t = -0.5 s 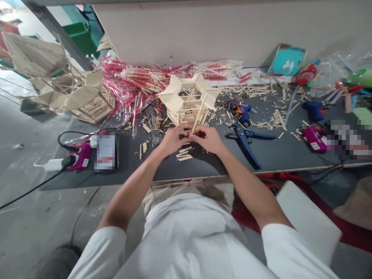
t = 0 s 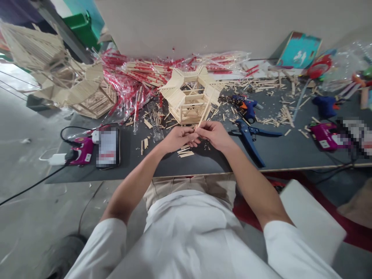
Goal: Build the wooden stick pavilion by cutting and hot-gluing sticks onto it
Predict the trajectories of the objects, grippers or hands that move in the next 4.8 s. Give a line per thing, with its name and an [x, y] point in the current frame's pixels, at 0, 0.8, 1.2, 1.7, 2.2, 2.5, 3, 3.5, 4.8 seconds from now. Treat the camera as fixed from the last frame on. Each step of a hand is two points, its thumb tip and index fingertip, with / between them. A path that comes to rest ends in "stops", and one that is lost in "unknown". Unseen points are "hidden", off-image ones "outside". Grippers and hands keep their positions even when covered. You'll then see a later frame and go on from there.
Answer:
blue-handled cutter: [249, 136] [248, 138] [246, 135] [215, 140] [203, 140] [202, 139] [199, 141] [199, 139] [237, 129]
long wooden stick: [205, 113] [196, 117] [199, 111] [196, 109] [195, 114] [194, 115] [193, 115] [195, 118] [190, 128]
left hand: [201, 134]/[198, 139] [196, 139]/[193, 145] [196, 139]/[193, 144] [193, 136]/[190, 142] [192, 139]/[187, 144] [189, 140]/[186, 145] [188, 140]/[185, 144] [189, 140]/[185, 145] [187, 131]/[188, 134]
right hand: [196, 130]/[198, 132] [243, 151]/[259, 127] [252, 143]/[257, 131] [220, 148]/[214, 137] [204, 148]/[202, 144] [202, 146]/[206, 149] [199, 146]/[206, 150] [202, 144]/[208, 150] [241, 136]/[246, 135]

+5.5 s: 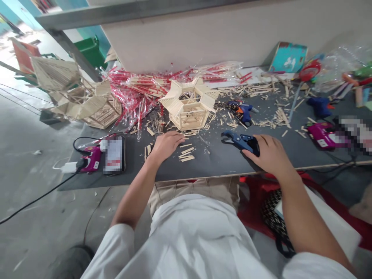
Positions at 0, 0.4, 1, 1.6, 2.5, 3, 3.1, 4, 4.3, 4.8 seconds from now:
blue-handled cutter: [241, 143] [226, 137] stops
blue hot glue gun with orange trigger: [243, 111] [243, 111] [245, 104] [248, 96] [211, 81] [209, 67] [209, 67] [198, 80] [197, 82] [197, 85]
left hand: [184, 139]/[186, 139] [184, 143]/[186, 143] [187, 133]/[184, 136] [183, 131]/[179, 133] [183, 130]/[179, 134] [178, 129]/[175, 132] [177, 129]/[174, 131] [175, 127]/[174, 128] [176, 127]/[175, 128] [178, 129]/[178, 130]
right hand: [245, 150]/[253, 136] [243, 140]/[249, 127] unknown

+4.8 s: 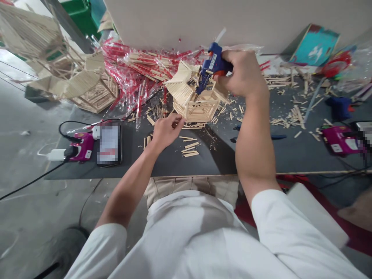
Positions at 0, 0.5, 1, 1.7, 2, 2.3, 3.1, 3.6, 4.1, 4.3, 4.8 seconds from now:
blue hot glue gun with orange trigger: [211, 66] [212, 65] [212, 65] [213, 65] [215, 62] [221, 54] [218, 55] stops
right hand: [219, 80]/[215, 72] [220, 80]/[218, 74] [219, 79]/[215, 74] [220, 79]/[218, 73] [220, 78]/[221, 70] [224, 71]/[220, 56] [223, 73]/[219, 58] [224, 71]/[218, 55] [222, 71]/[218, 54] [222, 70]/[219, 54] [221, 71]/[216, 48]

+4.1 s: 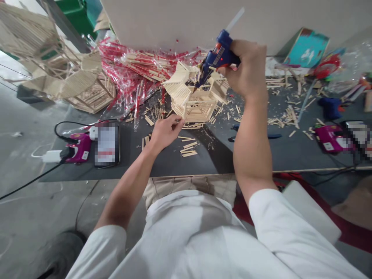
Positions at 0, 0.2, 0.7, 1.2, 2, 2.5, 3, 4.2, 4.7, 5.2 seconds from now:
blue hot glue gun with orange trigger: [216, 57] [215, 58] [215, 57] [245, 29] [250, 108] [254, 108] stops
left hand: [183, 121]/[181, 122] [183, 121]/[182, 122] [183, 121]/[182, 122] [184, 122]/[184, 123] [189, 124]/[187, 125] [189, 126]/[189, 126] [190, 126]/[190, 126] [185, 118]/[189, 120] [182, 115]/[188, 118] [184, 115]/[187, 119]
right hand: [219, 72]/[215, 56] [219, 71]/[216, 55] [218, 72]/[213, 50] [234, 54]/[246, 36] [247, 111]/[262, 108] unknown

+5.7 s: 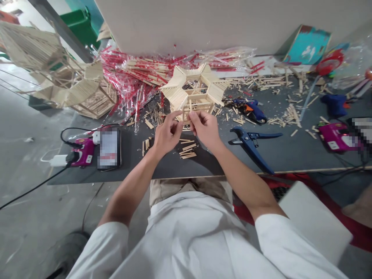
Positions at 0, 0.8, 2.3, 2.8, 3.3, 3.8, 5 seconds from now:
short wooden stick piece: [191, 107] [189, 103] [189, 102] [188, 103] [188, 104] [188, 104] [186, 99]
right hand: [190, 110]/[188, 120] [190, 102]/[188, 117] [192, 101]/[188, 115] [189, 101]/[186, 115] [194, 109]/[195, 111] [192, 114]/[194, 107] [182, 91]/[191, 92]

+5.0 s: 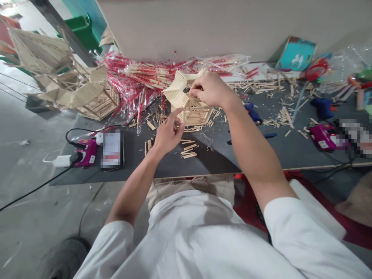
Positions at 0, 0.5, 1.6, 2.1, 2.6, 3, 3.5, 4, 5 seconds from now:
left hand: [184, 125]/[182, 109] [183, 110]/[182, 105] [191, 93]/[187, 100] [190, 95]/[189, 100] [191, 99]/[189, 100] [191, 94]/[191, 97] [197, 108]/[191, 99] [198, 117]/[195, 98] [183, 138]/[185, 141]
right hand: [184, 94]/[192, 95] [190, 112]/[196, 122] [190, 107]/[189, 119] [189, 105]/[190, 119] [189, 106]/[190, 119] [188, 105]/[190, 118] [191, 104]/[192, 119] [197, 110]/[198, 118] [211, 139]/[210, 138]

